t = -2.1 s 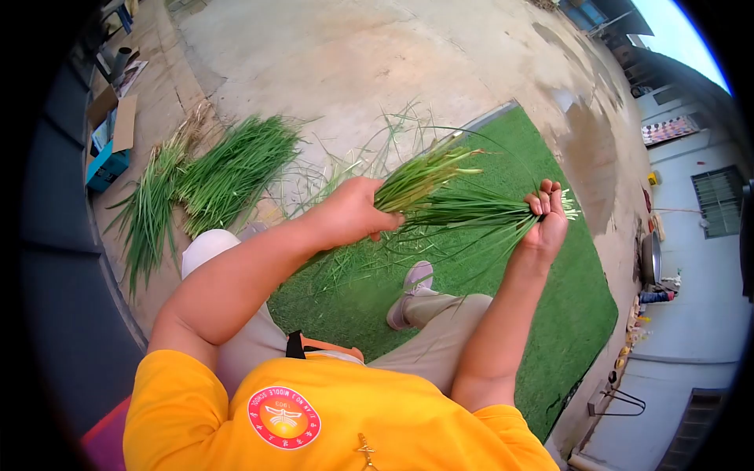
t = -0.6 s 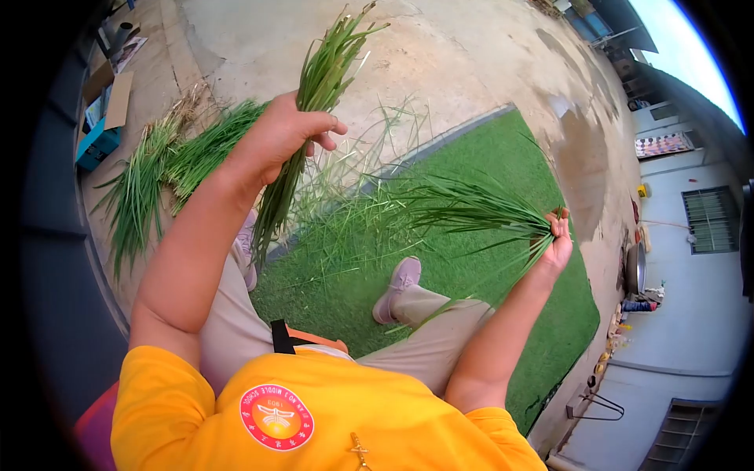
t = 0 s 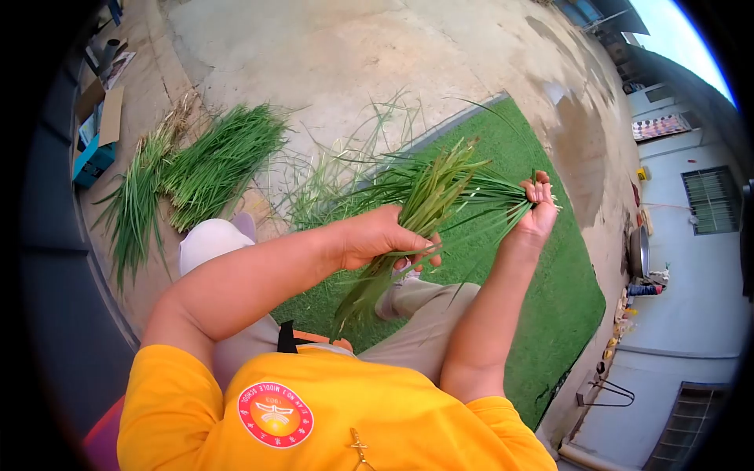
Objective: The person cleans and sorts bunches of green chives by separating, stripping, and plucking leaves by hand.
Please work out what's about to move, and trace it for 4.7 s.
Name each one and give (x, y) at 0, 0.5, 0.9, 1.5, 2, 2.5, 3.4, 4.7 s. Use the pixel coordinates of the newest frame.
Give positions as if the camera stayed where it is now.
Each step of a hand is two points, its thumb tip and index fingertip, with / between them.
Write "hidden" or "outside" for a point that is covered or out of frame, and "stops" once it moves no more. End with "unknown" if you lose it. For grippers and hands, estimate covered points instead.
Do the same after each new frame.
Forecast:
bunch of untrimmed chives: (412, 230) (420, 235) (371, 190) (327, 139) (360, 152) (372, 170) (327, 130) (275, 110)
bunch of white-tipped chives: (477, 188) (484, 187) (489, 185) (493, 201) (482, 213) (480, 216) (478, 211) (492, 220)
left hand: (434, 248)/(436, 243) (441, 258)/(440, 252) (399, 207)/(402, 204) (355, 150)/(354, 145) (382, 172)/(388, 165) (392, 192)/(395, 186) (355, 149)/(355, 143) (306, 97)/(303, 101)
right hand: (550, 180)/(545, 179) (544, 176)/(540, 172) (560, 192)/(559, 190) (572, 209)/(572, 204) (567, 201)/(568, 200) (566, 200)/(564, 196) (565, 197)/(564, 195) (580, 209)/(581, 211)

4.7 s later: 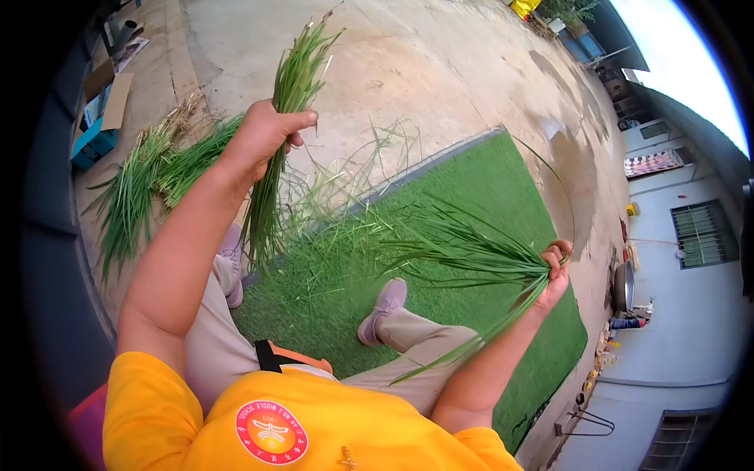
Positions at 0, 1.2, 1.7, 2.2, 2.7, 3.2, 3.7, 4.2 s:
bunch of untrimmed chives: (283, 127) (338, 166) (381, 226) (348, 201) (306, 145) (314, 151) (314, 151) (329, 157)
bunch of white-tipped chives: (483, 256) (478, 263) (474, 264) (480, 245) (486, 230) (466, 223) (461, 238) (405, 257)
left hand: (316, 119)/(311, 121) (358, 187)/(356, 184) (392, 257)/(393, 250) (360, 210)/(361, 205) (339, 149)/(329, 148) (347, 156)/(340, 156) (345, 154)/(340, 152) (360, 163)/(354, 159)
right hand: (569, 248)/(570, 251) (573, 246)/(576, 245) (569, 241)/(571, 242) (569, 241)/(570, 242) (560, 246)/(562, 241) (550, 232)/(548, 227) (535, 223)/(531, 217) (426, 201)/(416, 190)

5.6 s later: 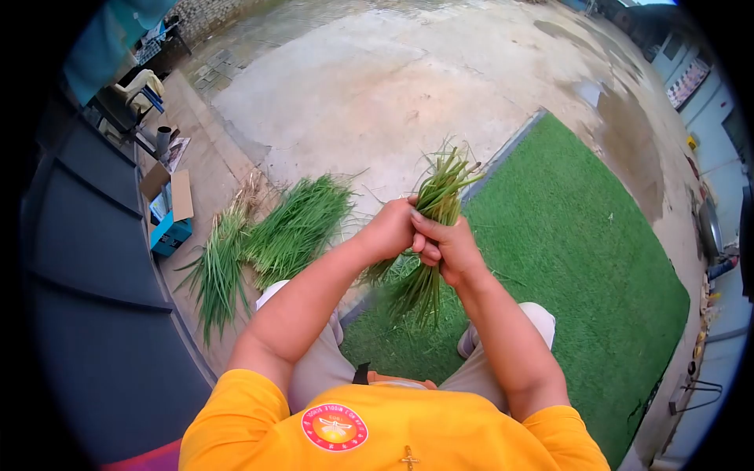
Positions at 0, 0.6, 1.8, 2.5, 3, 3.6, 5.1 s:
bunch of untrimmed chives: (424, 212) (456, 183) (502, 170) (484, 198) (480, 210) (418, 258) (398, 191)
bunch of white-tipped chives: (426, 273) (434, 232) (153, 320) (190, 389) (277, 377) hidden hidden
left hand: (430, 220)/(437, 223) (425, 230)/(432, 192) (99, 296)/(101, 292) (182, 371)/(184, 371) (264, 369)/(254, 372) (321, 281)/(301, 204) (418, 196)/(421, 193)
right hand: (416, 215)/(413, 204) (475, 177)/(468, 177) (563, 177)/(543, 169) (546, 198)/(524, 194) (549, 206)/(530, 207) (447, 235)/(434, 235) (498, 160)/(491, 165)

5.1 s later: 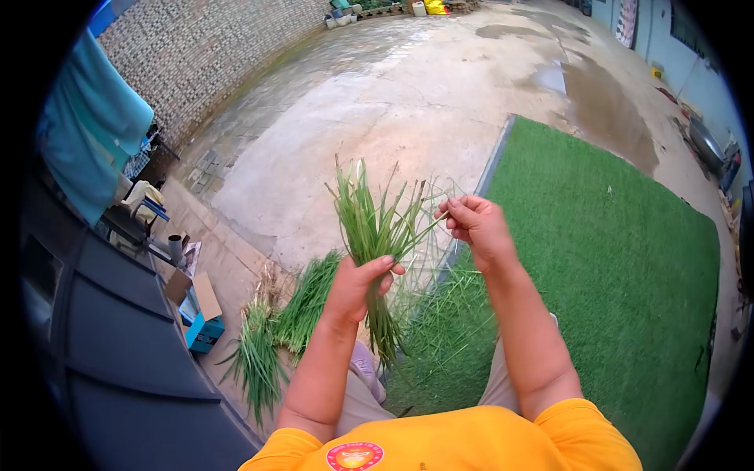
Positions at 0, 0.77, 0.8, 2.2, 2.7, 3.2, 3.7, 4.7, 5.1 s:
bunch of untrimmed chives: (371, 259) (359, 262) (353, 260) (370, 260) (303, 280) (356, 260) (383, 258) (364, 278) (384, 279)
thin bunch of chive stalks: (418, 235) (429, 222) (435, 217) (422, 235) (475, 190) (444, 239) (412, 266) (445, 228) (450, 277)
left hand: (389, 259)/(392, 254) (372, 255)/(374, 255) (367, 253)/(368, 253) (386, 254)/(388, 248) (281, 242)/(283, 240) (375, 250)/(373, 247) (406, 270)/(404, 262) (378, 282)/(390, 269) (395, 278)/(408, 269)
right hand: (448, 201)/(444, 208) (494, 178)/(487, 182) (508, 172)/(502, 174) (457, 212)/(453, 212) (557, 178)/(553, 178) (483, 203)/(482, 207) (428, 238)/(427, 239) (477, 186)/(469, 185) (420, 225)/(421, 221)

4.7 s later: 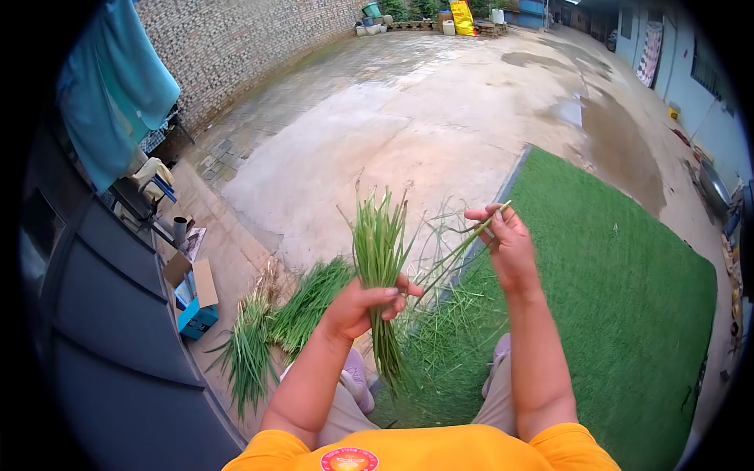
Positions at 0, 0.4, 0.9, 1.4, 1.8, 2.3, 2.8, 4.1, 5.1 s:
bunch of untrimmed chives: (379, 286) (399, 289) (405, 290) (392, 288) (369, 284) (402, 289) (360, 271) (340, 244) (380, 270)
thin bunch of chive stalks: (462, 247) (463, 295) (472, 289) (461, 285) (548, 235) (462, 289) (475, 293) (428, 329) (423, 334)
left hand: (393, 292)/(405, 281) (410, 290)/(423, 283) (417, 281)/(420, 290) (405, 276)/(410, 283) (383, 278)/(389, 278) (421, 294)/(425, 294) (365, 254)/(379, 254) (360, 241)/(353, 238) (404, 273)/(399, 254)
right hand: (497, 211)/(490, 209) (440, 242)/(440, 238) (477, 229)/(479, 230) (454, 237)/(445, 239) (581, 209)/(572, 203) (436, 252)/(438, 253) (448, 264)/(448, 264) (408, 289)/(404, 296) (409, 287)/(402, 297)

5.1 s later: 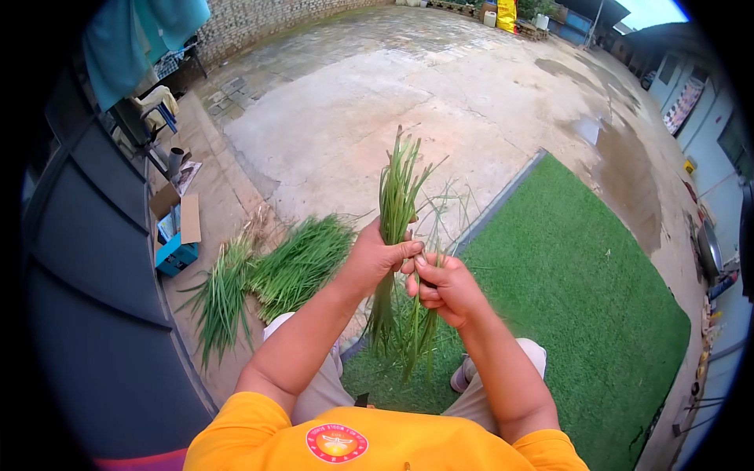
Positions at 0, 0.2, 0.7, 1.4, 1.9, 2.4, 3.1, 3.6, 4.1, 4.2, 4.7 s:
bunch of untrimmed chives: (392, 235) (388, 224) (356, 213) (396, 256) (377, 249) (415, 264) (416, 271) (381, 236) (370, 227) (367, 229) (369, 250)
thin bunch of chive stalks: (424, 312) (416, 308) (431, 307) (451, 272) (540, 256) (465, 254) (474, 278) (475, 273) (463, 245) (466, 259) (502, 258)
left hand: (418, 244)/(415, 224) (411, 232)/(399, 212) (375, 206)/(367, 187) (415, 256)/(423, 255) (390, 233)/(404, 228) (429, 273)/(447, 254) (427, 279)/(449, 263) (408, 245)/(406, 225) (393, 250)/(389, 218) (392, 252)/(389, 219) (388, 235)/(393, 221)
right hand: (419, 260)/(410, 269) (415, 258)/(408, 269) (428, 256)/(417, 263) (450, 217)/(445, 217) (535, 210)/(538, 205) (443, 251)/(444, 252) (438, 253)/(437, 247) (466, 228)/(465, 225) (440, 238)/(444, 232) (443, 227)/(441, 229) (483, 216)/(491, 207)

